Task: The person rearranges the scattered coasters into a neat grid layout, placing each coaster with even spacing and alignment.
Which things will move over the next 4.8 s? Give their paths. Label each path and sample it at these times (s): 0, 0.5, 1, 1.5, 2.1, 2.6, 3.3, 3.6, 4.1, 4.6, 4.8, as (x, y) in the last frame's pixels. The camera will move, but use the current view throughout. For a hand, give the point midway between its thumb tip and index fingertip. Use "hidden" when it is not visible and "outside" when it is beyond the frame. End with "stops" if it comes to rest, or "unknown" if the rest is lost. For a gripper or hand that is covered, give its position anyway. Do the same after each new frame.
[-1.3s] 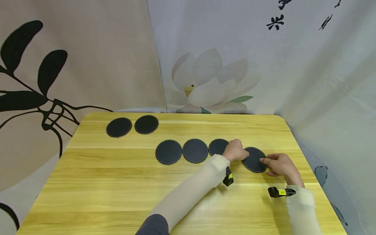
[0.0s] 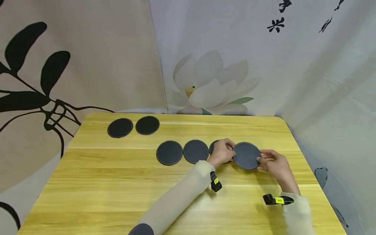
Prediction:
round black coaster: (247, 155) (236, 157) (224, 157) (211, 161) (197, 166) (186, 170) (173, 177) (169, 178) (165, 180) stops
left hand: (232, 150) (222, 151) (211, 151) (198, 156) (183, 161) (172, 166) (158, 172) (154, 173) (151, 175) stops
right hand: (254, 154) (243, 155) (232, 155) (219, 159) (204, 163) (194, 167) (182, 172) (178, 174) (176, 175) stops

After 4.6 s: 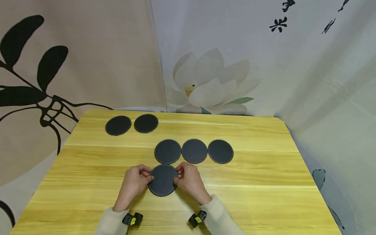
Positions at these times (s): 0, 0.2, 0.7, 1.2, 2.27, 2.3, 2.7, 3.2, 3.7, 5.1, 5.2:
left hand: (149, 175) (149, 175) (149, 175) (150, 173) (134, 142) (134, 140) (129, 128) (130, 119) (133, 119) (136, 123) (136, 123)
right hand: (173, 175) (173, 176) (173, 175) (172, 174) (162, 148) (162, 147) (160, 136) (154, 128) (154, 124) (156, 129) (157, 130)

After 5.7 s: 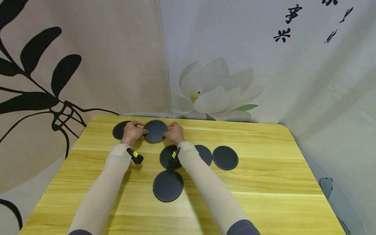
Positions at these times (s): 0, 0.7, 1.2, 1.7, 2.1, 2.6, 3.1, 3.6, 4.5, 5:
round black coaster: (156, 131) (160, 134) (165, 139) (170, 145) (176, 150) (183, 158) (191, 164) (196, 172) (199, 183) (198, 184)
left hand: (143, 128) (147, 132) (151, 137) (157, 143) (163, 148) (169, 155) (178, 160) (183, 167) (186, 176) (186, 177)
right hand: (162, 131) (166, 134) (171, 137) (177, 143) (183, 148) (190, 155) (199, 163) (204, 170) (207, 181) (207, 183)

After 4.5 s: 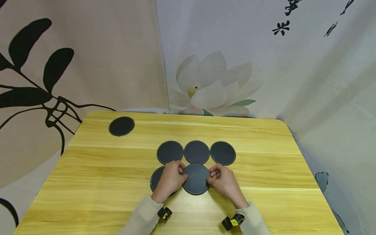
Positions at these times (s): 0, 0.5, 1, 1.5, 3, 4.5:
left hand: (183, 172) (183, 173) (183, 174) (181, 167) (128, 130) (125, 127)
right hand: (204, 177) (204, 179) (204, 178) (203, 174) (166, 151) (162, 154)

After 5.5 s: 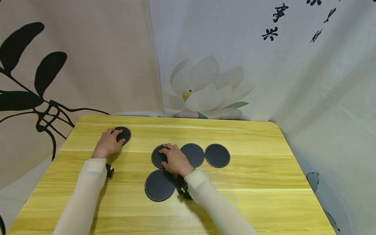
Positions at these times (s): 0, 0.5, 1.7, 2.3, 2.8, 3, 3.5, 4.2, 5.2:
round black coaster: (119, 136) (120, 140) (126, 149) (130, 156) (130, 158) (129, 159) (128, 158) (128, 159) (133, 158)
left hand: (120, 135) (121, 138) (127, 148) (131, 155) (129, 155) (125, 151) (113, 150) (114, 156) (119, 154)
right hand: (157, 157) (157, 157) (157, 157) (157, 157) (155, 154) (150, 152) (139, 153) (135, 160) (142, 153)

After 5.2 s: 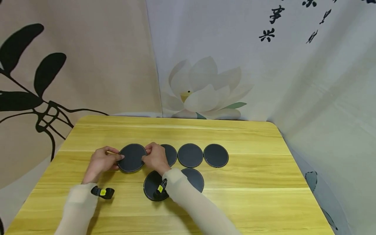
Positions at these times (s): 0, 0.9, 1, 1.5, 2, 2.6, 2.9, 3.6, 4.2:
round black coaster: (132, 158) (151, 159) (154, 159) (164, 159) (177, 161) (190, 163) (198, 165) (212, 172) (219, 179)
left hand: (118, 154) (137, 155) (139, 155) (150, 156) (163, 157) (177, 158) (185, 159) (198, 166) (205, 171)
right hand: (141, 153) (159, 156) (161, 156) (173, 157) (185, 159) (198, 161) (205, 163) (219, 170) (226, 177)

